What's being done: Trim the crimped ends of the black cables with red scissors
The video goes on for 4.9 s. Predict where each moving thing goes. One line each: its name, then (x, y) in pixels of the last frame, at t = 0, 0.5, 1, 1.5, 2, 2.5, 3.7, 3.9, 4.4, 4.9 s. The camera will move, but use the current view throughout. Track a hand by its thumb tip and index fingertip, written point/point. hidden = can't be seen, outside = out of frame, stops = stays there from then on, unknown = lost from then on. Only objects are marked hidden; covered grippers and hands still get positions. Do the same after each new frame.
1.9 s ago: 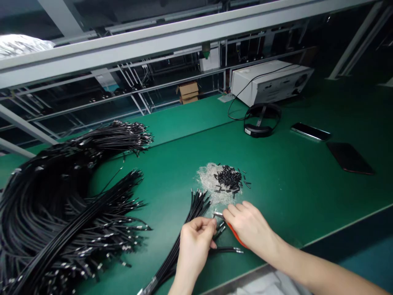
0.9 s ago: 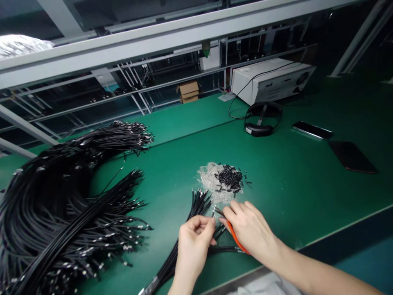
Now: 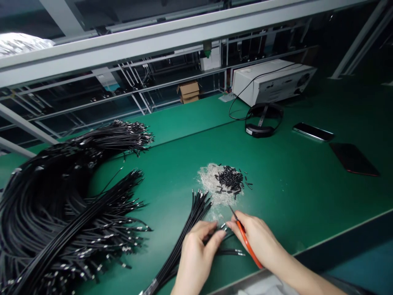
red scissors: (244, 235) (230, 219) (221, 225) (230, 227) (232, 230) (250, 216) (233, 221) (236, 223) (243, 225) (238, 226)
single black cable: hidden (204, 211) (208, 213) (211, 218) (213, 218) (217, 220) (212, 222) (212, 222) (211, 219) (213, 219)
left hand: (219, 230)/(220, 225) (197, 223)/(198, 219) (215, 214)/(217, 210) (215, 210)/(217, 217) (218, 212)/(218, 219) (221, 215)/(222, 221) (217, 220)/(219, 221) (218, 219)/(222, 223) (215, 223)/(216, 218) (217, 224)/(219, 222)
right hand: (229, 220)/(233, 228) (212, 205)/(217, 216) (218, 207)/(219, 214) (224, 218)/(227, 216) (227, 216)/(228, 221) (233, 203)/(238, 207) (214, 208)/(219, 216) (217, 210)/(220, 218) (227, 207)/(225, 210) (221, 211)/(222, 219)

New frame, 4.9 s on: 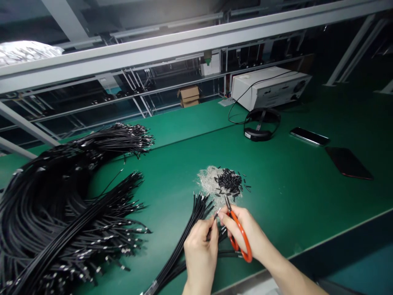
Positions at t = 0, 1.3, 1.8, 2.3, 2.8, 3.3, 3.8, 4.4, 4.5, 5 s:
red scissors: (238, 228) (231, 229) (234, 230) (241, 226) (247, 234) (224, 219) (219, 210) (220, 220) (228, 220) (222, 234)
small bundle of black cables: (185, 239) (185, 239) (185, 239) (185, 239) (186, 241) (180, 237) (185, 237) (179, 236) (180, 233) (186, 250)
single black cable: hidden hidden hidden hidden hidden hidden (200, 223) (203, 231) (204, 232) (207, 222)
left hand: (216, 226)/(219, 224) (218, 218)/(216, 223) (221, 219)/(217, 223) (218, 221)/(221, 227) (202, 217)/(203, 212) (188, 218)/(184, 210) (192, 237)/(190, 229) (187, 233)/(184, 229) (186, 230)/(182, 227) (211, 227)/(212, 220)
right hand: (220, 213)/(221, 221) (231, 216)/(228, 219) (233, 217)/(231, 222) (224, 213)/(224, 215) (236, 221)/(235, 222) (219, 211)/(216, 210) (210, 196)/(210, 197) (208, 210)/(209, 214) (210, 212)/(211, 217) (216, 216)/(215, 223)

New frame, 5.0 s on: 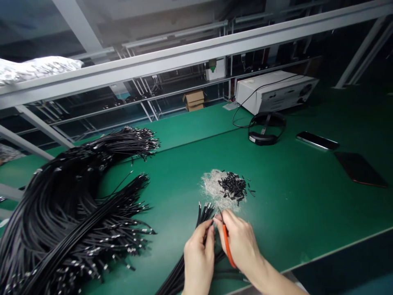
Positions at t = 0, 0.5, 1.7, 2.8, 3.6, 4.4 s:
red scissors: (226, 237) (239, 244) (252, 232) (243, 249) (238, 245) (246, 240)
single black cable: (211, 225) (216, 229) (218, 231) stops
left hand: (215, 230)/(215, 223) (219, 225)/(222, 236) (220, 226)/(224, 232) (222, 227)/(222, 239) (224, 228)/(224, 239) (223, 232)/(222, 237)
right hand: (219, 219)/(219, 226) (228, 242)/(234, 231) (235, 217)/(238, 223) (230, 240)/(238, 233) (232, 235)/(235, 234) (227, 223)/(225, 224)

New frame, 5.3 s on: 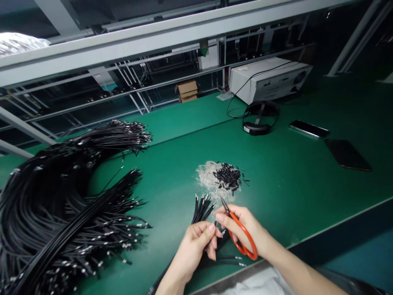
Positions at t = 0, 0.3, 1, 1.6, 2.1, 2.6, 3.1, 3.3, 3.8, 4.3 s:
red scissors: (239, 229) (236, 226) (231, 233) (245, 235) (232, 223) (230, 219) (234, 226) (230, 229) (228, 230) (240, 226)
single black cable: (214, 227) (212, 225) (212, 223) (220, 238) hidden hidden hidden hidden hidden hidden
left hand: (217, 224)/(222, 236) (215, 227)/(216, 229) (216, 223)/(216, 233) (223, 235)/(222, 234) (198, 223)/(200, 224) (210, 222)/(211, 214) (211, 212)/(213, 222) (213, 213)/(214, 222) stops
right hand: (219, 216)/(219, 220) (217, 212)/(220, 222) (226, 222)/(227, 225) (229, 222)/(232, 225) (217, 209)/(223, 219) (213, 206)/(217, 215) (224, 216)/(229, 213) (222, 222)/(227, 218) (224, 217)/(226, 219) (230, 211)/(234, 214)

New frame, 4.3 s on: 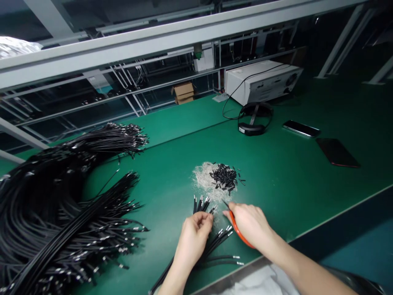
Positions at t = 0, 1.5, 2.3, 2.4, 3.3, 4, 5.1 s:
red scissors: (236, 225) (227, 229) (236, 223) (235, 223) (235, 229) (233, 230) (227, 228)
single black cable: (210, 215) (208, 219) (209, 219) (209, 222) (209, 220) stops
left hand: (212, 215)/(213, 222) (212, 221)/(212, 227) (213, 223)/(213, 228) (214, 224)/(213, 224) (213, 228)/(211, 224) (212, 228)/(213, 225) (214, 219)/(215, 225)
right hand: (227, 211)/(231, 214) (220, 222)/(224, 220) (218, 211)/(218, 212) (215, 213)/(216, 216) (217, 215)/(214, 214) (217, 216)/(215, 219) (221, 218)/(223, 220)

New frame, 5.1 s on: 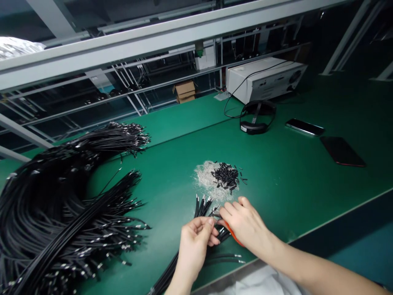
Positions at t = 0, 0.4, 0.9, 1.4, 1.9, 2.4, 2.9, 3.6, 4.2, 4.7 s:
red scissors: (228, 227) (230, 226) (231, 228) (231, 227) (231, 228) (230, 229) (241, 230) (225, 216) (226, 219) (225, 226)
single black cable: (211, 218) (211, 216) (211, 216) (211, 217) (211, 218) (211, 219) (217, 232) hidden hidden hidden
single black cable: hidden hidden hidden hidden hidden hidden hidden (210, 229) (205, 220) (205, 221)
left hand: (215, 218)/(217, 224) (217, 217)/(218, 222) (216, 217)/(217, 224) (214, 217)/(217, 225) (215, 218)/(217, 226) (216, 219)/(215, 226) (221, 229)/(222, 231) (196, 227)/(191, 235) (200, 219)/(202, 215) (210, 225)/(211, 221)
right hand: (223, 217)/(224, 219) (224, 213)/(227, 219) (222, 217)/(226, 216) (221, 215)/(225, 217) (222, 214)/(226, 220) (227, 216)/(226, 219) (223, 218)/(226, 221) (213, 203)/(213, 202) (209, 211)/(208, 211) (211, 211)/(214, 219)

